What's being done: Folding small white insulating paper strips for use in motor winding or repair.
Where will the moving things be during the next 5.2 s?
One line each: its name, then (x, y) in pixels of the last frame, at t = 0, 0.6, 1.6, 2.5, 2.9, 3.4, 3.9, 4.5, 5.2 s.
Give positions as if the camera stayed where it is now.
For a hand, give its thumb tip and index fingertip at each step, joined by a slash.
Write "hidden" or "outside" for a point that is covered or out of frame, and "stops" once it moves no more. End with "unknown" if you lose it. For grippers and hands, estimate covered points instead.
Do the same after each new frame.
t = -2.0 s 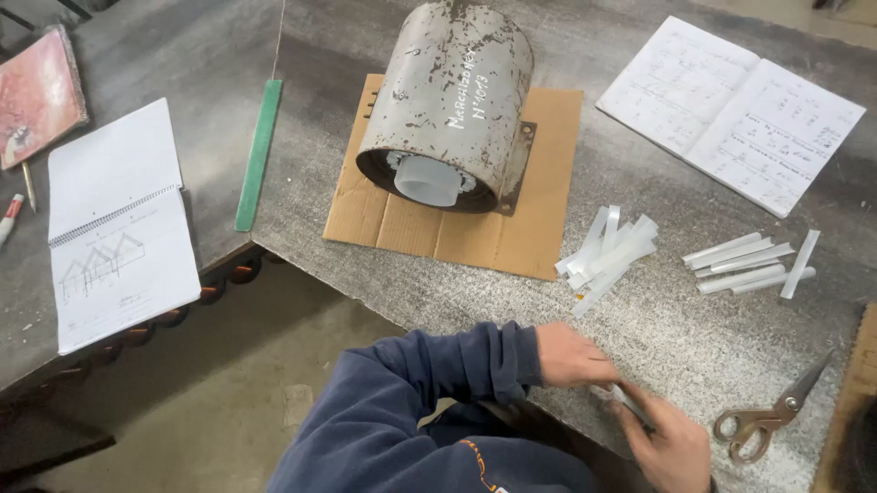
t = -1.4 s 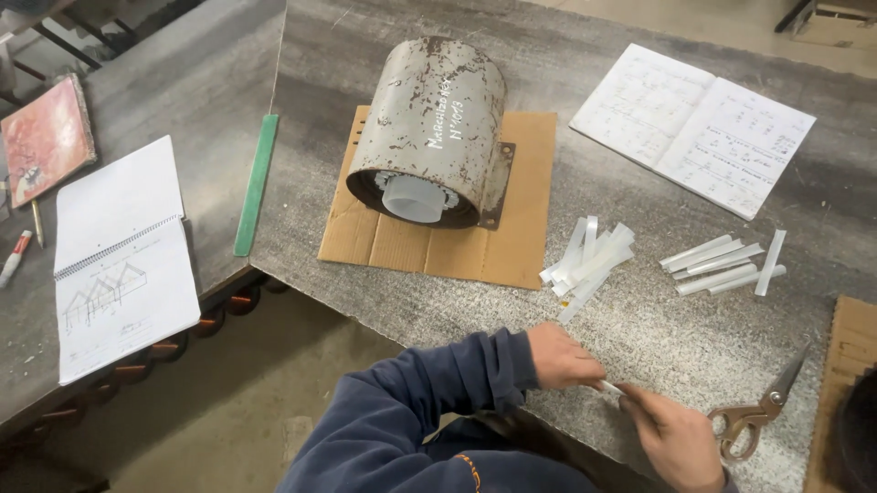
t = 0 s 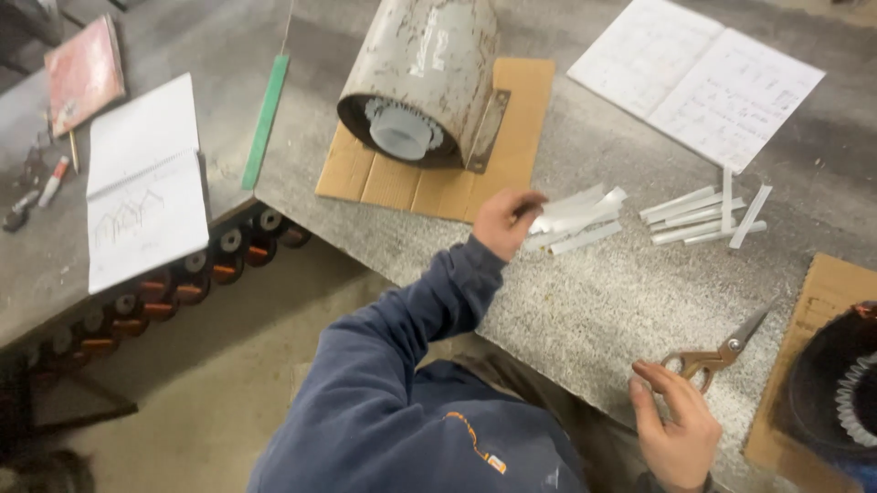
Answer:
white insulating paper strip: (565, 212) (575, 230) (666, 398) (685, 352) (675, 354) (675, 356) (670, 355) (684, 370) (663, 347)
left hand: (537, 212)/(541, 201) (558, 253)/(563, 242) (643, 381)/(649, 372) (668, 349)/(680, 338) (667, 340)/(677, 335) (651, 330)/(660, 324) (636, 331)/(635, 318) (647, 375)/(640, 354) (650, 348)/(668, 338)
right hand: (635, 380)/(643, 365) (632, 382)/(642, 364) (662, 408)/(685, 395) (687, 359)/(705, 349) (676, 366)/(693, 356) (694, 376)/(712, 376) (680, 385)/(717, 397) (672, 369)/(672, 365) (659, 363)/(681, 353)

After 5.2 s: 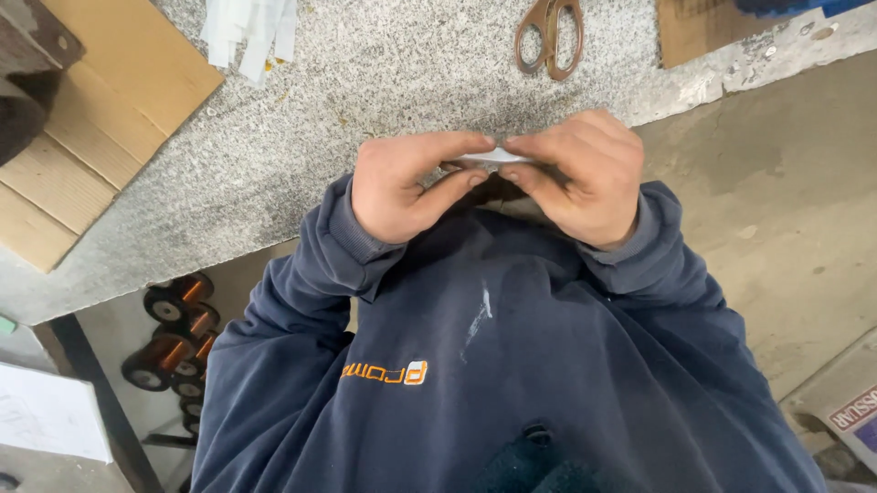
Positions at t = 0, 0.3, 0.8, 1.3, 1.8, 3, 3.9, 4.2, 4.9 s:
white insulating paper strip: (493, 156) (490, 161) (490, 163) (487, 176) (494, 184) (486, 171) (493, 161) (493, 152) (469, 137)
left hand: (481, 175)/(487, 145) (482, 175)/(483, 146) (478, 168)/(475, 149) (469, 175)/(462, 161) (466, 180)/(459, 169) (476, 183)/(465, 156) (475, 176)/(472, 157) (488, 182)/(487, 160) (471, 174)/(489, 144)
right hand: (507, 170)/(516, 141) (495, 167)/(506, 137) (492, 163)/(498, 139) (499, 168)/(500, 151) (528, 177)/(530, 161) (501, 180)/(509, 149) (495, 182)/(498, 147) (513, 177)/(507, 153) (513, 178)/(504, 154)

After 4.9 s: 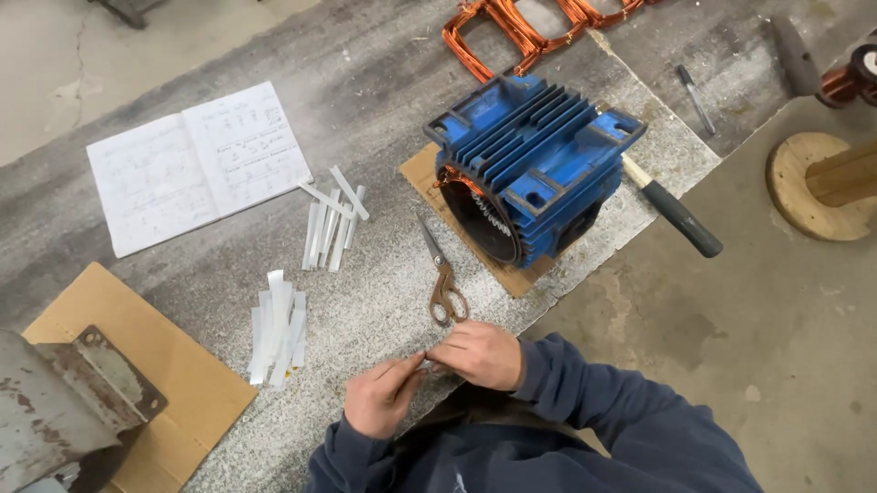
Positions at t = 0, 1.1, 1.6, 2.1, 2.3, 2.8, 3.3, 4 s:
white insulating paper strip: (425, 360) (389, 319) (299, 224) (299, 224) (299, 224) (299, 224) (299, 224) hidden
white insulating paper strip: hidden hidden hidden (288, 346) (395, 371) (446, 387) (445, 377) (415, 369)
left hand: (420, 375)/(421, 353) (375, 343)/(363, 338) (323, 358)/(305, 342) (286, 375)/(267, 367) (384, 396)/(380, 385) (441, 405)/(430, 383) (421, 395)/(419, 384) (415, 373)/(407, 366)
right hand: (443, 366)/(429, 354) (422, 315)/(421, 297) (443, 292)/(431, 255) (476, 339)/(466, 319) (409, 387)/(399, 365) (457, 389)/(448, 371) (456, 381)/(454, 363) (430, 369)/(420, 354)

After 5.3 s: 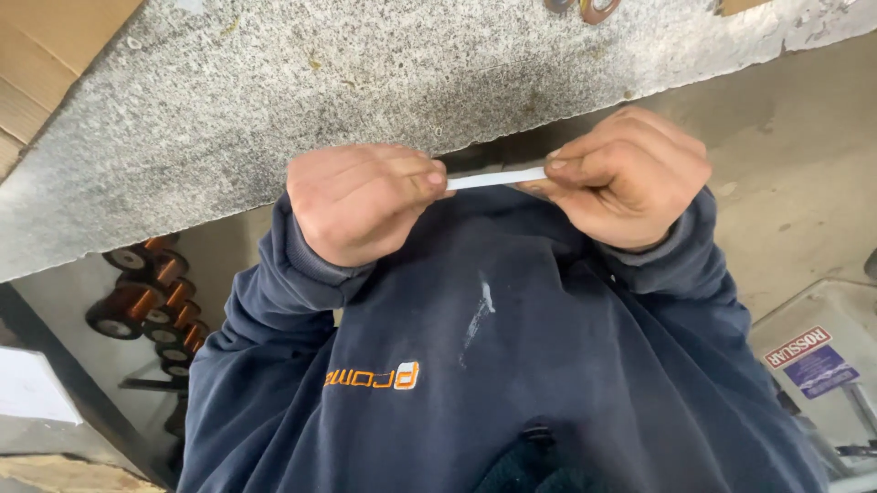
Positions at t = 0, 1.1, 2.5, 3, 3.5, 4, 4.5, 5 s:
white insulating paper strip: (496, 178) (476, 160) (480, 185) (465, 240) (481, 264) (484, 232) (465, 240) outside
left hand: (444, 180)/(429, 179) (468, 180)/(463, 98) (461, 187)/(455, 173) (425, 234)/(422, 219) (445, 248)/(430, 234) (456, 212)/(459, 205) (432, 213)/(423, 206) outside
right hand: (528, 175)/(569, 167) (517, 154)/(508, 135) (511, 170)/(512, 156) (541, 178)/(549, 175) (528, 184)/(531, 154) (522, 171)/(531, 156) (510, 184)/(538, 175) (552, 136)/(575, 133)

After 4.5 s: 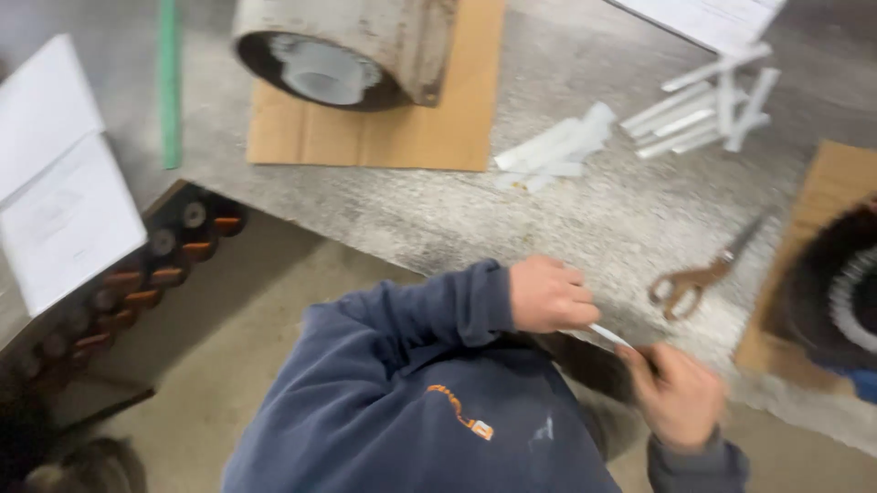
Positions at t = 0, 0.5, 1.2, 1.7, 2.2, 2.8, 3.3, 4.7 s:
white insulating paper strip: (611, 337) (718, 185) (736, 186) (736, 186) (736, 186) (736, 186) (736, 186) hidden
white insulating paper strip: hidden hidden hidden (589, 148) (583, 161) (583, 152) (553, 151) (649, 318)
left hand: (577, 325)/(578, 316) (657, 188)/(631, 176) (561, 192)/(581, 158) (562, 167)/(563, 140) (560, 167)/(561, 155) (565, 167)/(566, 158) (573, 183)/(578, 175) (645, 326)/(657, 313)
right hand: (623, 348)/(640, 358) (675, 331)/(685, 341) (669, 337)/(684, 353) (673, 334)/(692, 355) (677, 334)/(693, 354) (673, 334)/(690, 351) (671, 333)/(688, 351) (658, 336)/(676, 320)

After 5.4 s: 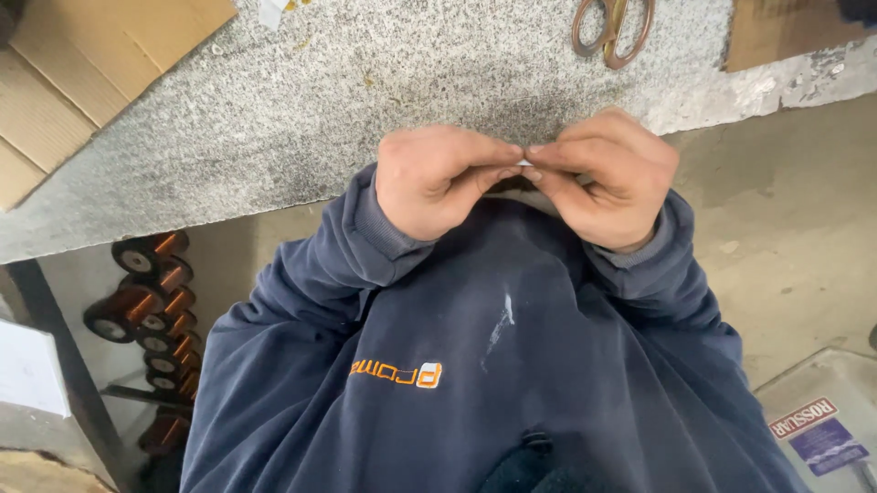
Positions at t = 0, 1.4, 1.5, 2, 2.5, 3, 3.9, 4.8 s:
white insulating paper strip: (525, 163) (584, 166) (584, 170) (601, 169) (636, 148) (592, 158) (564, 152) (564, 171)
left hand: (508, 166)/(513, 152) (566, 177)/(578, 142) (563, 169)/(567, 147) (576, 166)/(575, 146) (600, 175)/(599, 154) (558, 169)/(565, 152) (553, 159)/(556, 139) (543, 169)/(536, 152)
right hand: (535, 166)/(542, 145) (589, 179)/(609, 163) (591, 179)/(609, 165) (596, 196)/(630, 181) (636, 151)/(634, 138) (573, 176)/(581, 141) (555, 163)/(574, 143) (585, 185)/(597, 171)

